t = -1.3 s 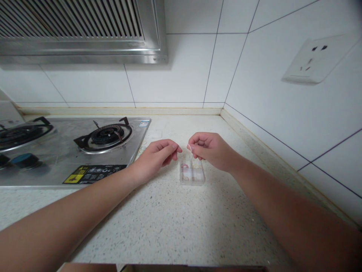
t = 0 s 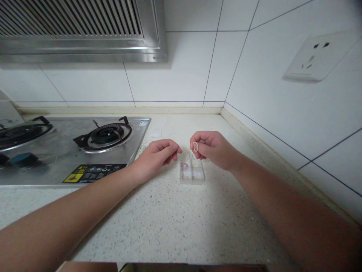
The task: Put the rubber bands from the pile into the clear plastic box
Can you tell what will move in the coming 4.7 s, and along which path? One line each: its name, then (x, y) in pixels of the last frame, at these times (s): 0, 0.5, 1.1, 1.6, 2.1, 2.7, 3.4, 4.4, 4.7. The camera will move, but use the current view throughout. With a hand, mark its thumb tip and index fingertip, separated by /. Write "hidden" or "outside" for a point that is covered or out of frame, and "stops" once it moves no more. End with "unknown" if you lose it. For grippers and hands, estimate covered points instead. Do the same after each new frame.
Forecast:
pale pink rubber band: (196, 147) (193, 147) (187, 148) (185, 150) (186, 161) (186, 173) hidden hidden hidden
left hand: (179, 146)/(181, 154) (179, 147)/(181, 154) (183, 151)/(185, 151) (184, 150)/(181, 154) (186, 162)/(184, 165) (183, 175)/(183, 177) (180, 168)/(182, 170) (152, 143)/(150, 143) (152, 145)/(150, 145)

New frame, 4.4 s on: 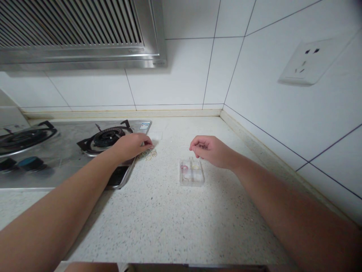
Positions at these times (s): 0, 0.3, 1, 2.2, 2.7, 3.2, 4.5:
yellow rubber band: hidden hidden (154, 146) (183, 154) (184, 156) (183, 156) (184, 153)
left hand: (152, 146)/(150, 146) (152, 147)/(151, 148) (153, 145)/(152, 146) (182, 153)/(180, 158) stops
right hand: (193, 150)/(192, 152) (192, 151)/(191, 152) (191, 151)/(191, 153) (185, 155)/(186, 156) stops

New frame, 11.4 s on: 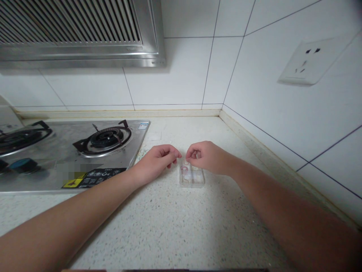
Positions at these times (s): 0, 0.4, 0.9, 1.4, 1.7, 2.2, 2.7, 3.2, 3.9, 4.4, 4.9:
yellow rubber band: (188, 161) (196, 167) (196, 167) (196, 167) (196, 167) (196, 167) hidden hidden hidden hidden hidden
pale peach rubber band: hidden hidden hidden (154, 155) (154, 155) (160, 154) (182, 159) (185, 158) (190, 166) (189, 159) (189, 157)
left hand: (180, 154)/(179, 160) (180, 154)/(179, 160) (165, 144)/(166, 146) (150, 147)/(151, 147) (154, 154)/(150, 153) (159, 153)/(157, 153) (184, 156)/(180, 162) (186, 155)/(183, 160) (190, 164)/(187, 168) (187, 157)/(186, 163) (187, 157)/(185, 161)
right hand: (188, 161)/(188, 161) (191, 158)/(189, 160) (205, 142)/(204, 143) (202, 145)/(202, 147) (202, 148)/(201, 149) (201, 151)/(199, 151) (191, 157)/(189, 157) (186, 159)/(190, 162) (195, 166)/(200, 169) (190, 162)/(192, 165) (191, 159)/(193, 162)

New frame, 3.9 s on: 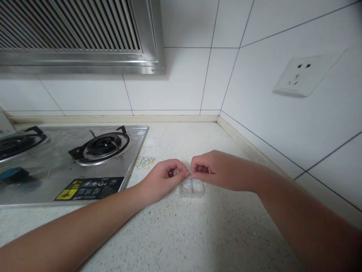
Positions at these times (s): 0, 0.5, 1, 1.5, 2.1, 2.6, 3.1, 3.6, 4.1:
pale peach rubber band: (190, 175) (188, 168) (189, 166) (188, 167) (188, 166) (190, 166) (190, 167) stops
left hand: (190, 173)/(187, 177) (187, 166)/(185, 172) (187, 167)/(185, 171) (188, 169)/(185, 172) (187, 168)/(185, 172) (187, 171)/(186, 171) (188, 173)/(186, 174) stops
right hand: (195, 176)/(200, 179) (190, 171)/(192, 174) (191, 169)/(192, 171) (191, 171)/(193, 171) (192, 168)/(193, 171) (192, 168)/(195, 171) (192, 170)/(197, 172) stops

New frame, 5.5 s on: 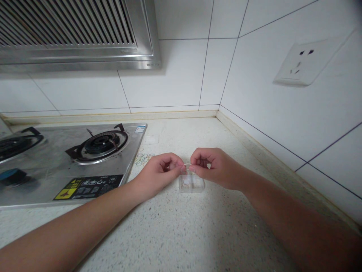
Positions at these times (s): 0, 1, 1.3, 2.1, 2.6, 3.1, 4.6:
pale peach rubber band: (187, 165) (187, 165) (187, 165) (198, 158) (197, 156) (195, 157) (184, 162)
left hand: (187, 168)/(183, 170) (186, 167)/(184, 170) (187, 167)/(184, 170) (185, 167)/(185, 170) (184, 165)/(183, 168) (185, 167)/(184, 168) (184, 162)/(180, 163)
right hand: (190, 169)/(195, 171) (190, 168)/(193, 169) (190, 169)/(194, 169) (194, 158)/(193, 161) (196, 155)/(196, 159) (193, 158)/(195, 162) (191, 166)/(191, 165)

